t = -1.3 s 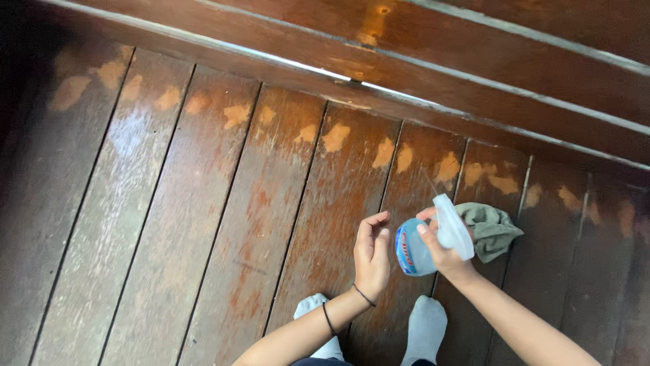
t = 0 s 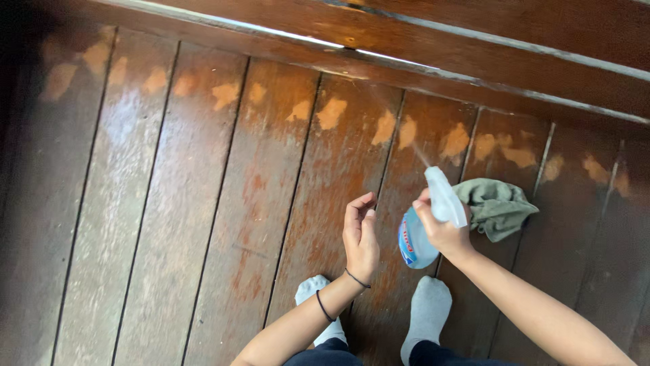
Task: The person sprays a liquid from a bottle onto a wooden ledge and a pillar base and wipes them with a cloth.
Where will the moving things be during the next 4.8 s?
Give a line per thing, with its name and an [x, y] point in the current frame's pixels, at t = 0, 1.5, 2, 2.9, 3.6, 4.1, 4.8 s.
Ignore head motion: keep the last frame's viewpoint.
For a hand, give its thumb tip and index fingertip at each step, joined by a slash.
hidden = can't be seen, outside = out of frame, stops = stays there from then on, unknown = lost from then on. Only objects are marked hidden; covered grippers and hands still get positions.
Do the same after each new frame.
clear blue spray bottle: [427, 226] [475, 276] stops
pale green cloth: [496, 207] [456, 180] [486, 162] outside outside outside [312, 66]
left hand: [370, 213]/[371, 198] [418, 190]/[431, 186] [472, 174]/[476, 149] [530, 98]/[569, 57] [329, 37]/outside outside [302, 124]/[282, 86]
right hand: [417, 203]/[422, 200] [443, 205]/[455, 171] [483, 172]/[489, 154] outside [327, 41]/[316, 25] outside [289, 107]/[281, 99]

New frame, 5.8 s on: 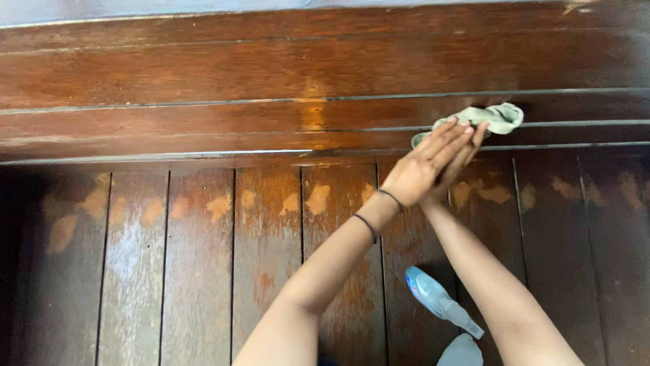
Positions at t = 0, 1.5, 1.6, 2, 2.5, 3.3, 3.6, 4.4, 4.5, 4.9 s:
pale green cloth: [479, 121] [485, 126] [493, 129] [419, 136] [284, 151] [482, 171] [335, 152] [464, 177] [482, 176] [375, 158]
left hand: [450, 159]/[471, 128] [462, 172]/[475, 131] [475, 173]/[495, 136] [349, 164]/[349, 151] [264, 172]/[277, 167] [347, 185]/[351, 184] [307, 178]/[311, 173] [461, 182]/[461, 176] [471, 180]/[473, 176] [345, 165]/[355, 160]
right hand: [438, 148]/[460, 131] [468, 151]/[468, 140] [465, 165]/[465, 144] [404, 145]/[427, 127] [288, 176]/[281, 162] [475, 186]/[487, 173] [331, 154]/[349, 146] [482, 186]/[474, 177] [496, 186]/[494, 176] [355, 167]/[367, 156]

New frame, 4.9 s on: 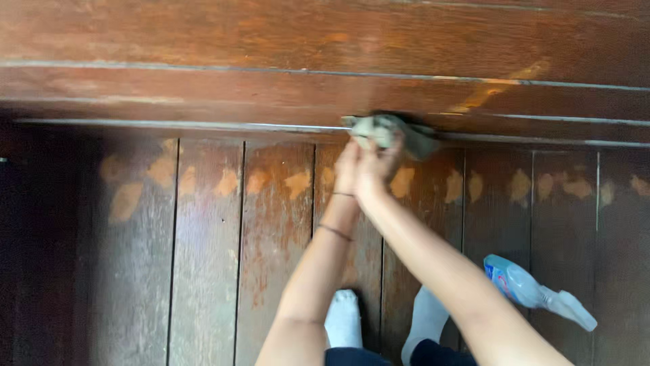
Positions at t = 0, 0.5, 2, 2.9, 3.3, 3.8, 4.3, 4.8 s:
pale green cloth: [386, 133] [237, 170] [404, 65] [363, 16] outside [200, 19] [191, 51] [437, 95]
left hand: [354, 143]/[364, 137] [243, 182]/[230, 163] [348, 124]/[372, 92] [346, 85]/[343, 30] [458, 46]/outside [163, 89]/[115, 39] [189, 116]/[156, 85] [400, 135]/[402, 92]
right hand: [364, 144]/[377, 131] [255, 183]/[233, 161] [359, 102]/[396, 73] [363, 47]/[368, 47] [422, 36]/[452, 14] [175, 62]/[175, 61] [184, 93]/[176, 86] [400, 110]/[425, 98]

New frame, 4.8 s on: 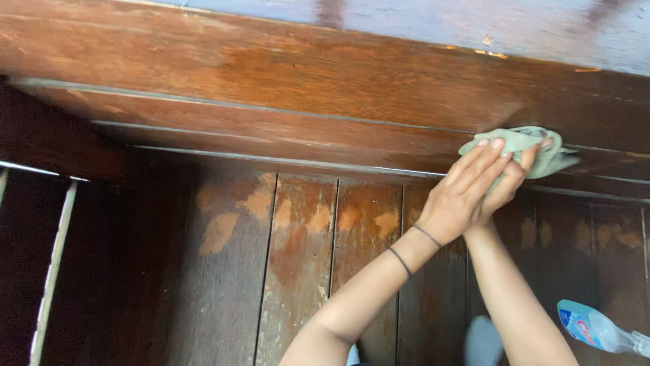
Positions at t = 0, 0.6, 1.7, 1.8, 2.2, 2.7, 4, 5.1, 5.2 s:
pale green cloth: [520, 151] [208, 198] [393, 196] [355, 203] [288, 197] [432, 180] [401, 191] [327, 186] [360, 185]
left hand: [488, 184]/[500, 152] [208, 235]/[168, 218] [364, 236]/[379, 210] [321, 246]/[329, 215] [270, 230]/[256, 204] [406, 223]/[406, 187] [351, 243]/[345, 207] [326, 194]/[323, 179] [355, 191]/[347, 176]
right hand: [475, 160]/[498, 151] [199, 220]/[176, 216] [363, 209]/[372, 202] [323, 213]/[324, 203] [277, 210]/[262, 209] [414, 196]/[413, 190] [397, 208]/[392, 195] [350, 180]/[343, 174] [382, 185]/[376, 177]

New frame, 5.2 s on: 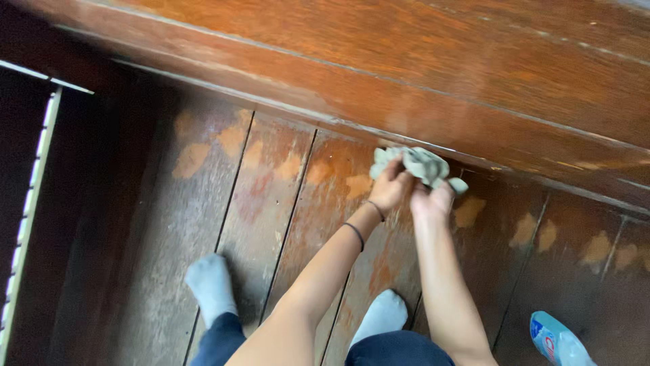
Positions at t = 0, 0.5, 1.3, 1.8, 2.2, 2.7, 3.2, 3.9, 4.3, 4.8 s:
pale green cloth: [416, 166] [420, 169] [333, 166] [507, 220] [463, 200] [284, 147] [315, 181] [324, 166] [270, 166] [426, 217]
left hand: [409, 171]/[405, 153] [397, 171]/[394, 165] [322, 177]/[323, 168] [496, 220]/[491, 204] [433, 202]/[433, 188] [275, 172]/[268, 151] [317, 199]/[309, 176] [294, 179]/[303, 156] [232, 176]/[244, 151] [371, 238]/[388, 210]
right hand: [442, 171]/[437, 161] [421, 167]/[411, 161] [351, 170]/[342, 163] [529, 232]/[525, 214] [458, 197]/[452, 187] [302, 156]/[300, 146] [351, 190]/[344, 179] [327, 172]/[320, 158] [299, 171]/[290, 159] [455, 227]/[452, 214]

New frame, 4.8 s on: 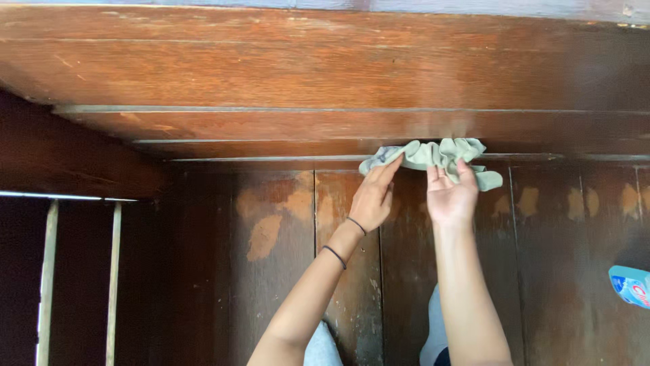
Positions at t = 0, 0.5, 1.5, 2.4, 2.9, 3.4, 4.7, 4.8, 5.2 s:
pale green cloth: [432, 158] [300, 157] [301, 108] [242, 83] [281, 94] [246, 34] [469, 110] [489, 110] [581, 106]
left hand: [388, 189]/[399, 156] [305, 194]/[293, 168] [277, 136]/[264, 113] [222, 99]/[198, 89] [244, 114]/[236, 99] [217, 57]/[191, 27] [474, 132]/[468, 87] [494, 135]/[489, 90] [567, 122]/[585, 91]
right hand: [458, 162]/[451, 153] [291, 184]/[299, 153] [299, 135]/[282, 125] [239, 104]/[230, 92] [294, 121]/[276, 104] [268, 77]/[226, 35] [501, 114]/[492, 102] [519, 117]/[513, 103] [589, 116]/[588, 103]

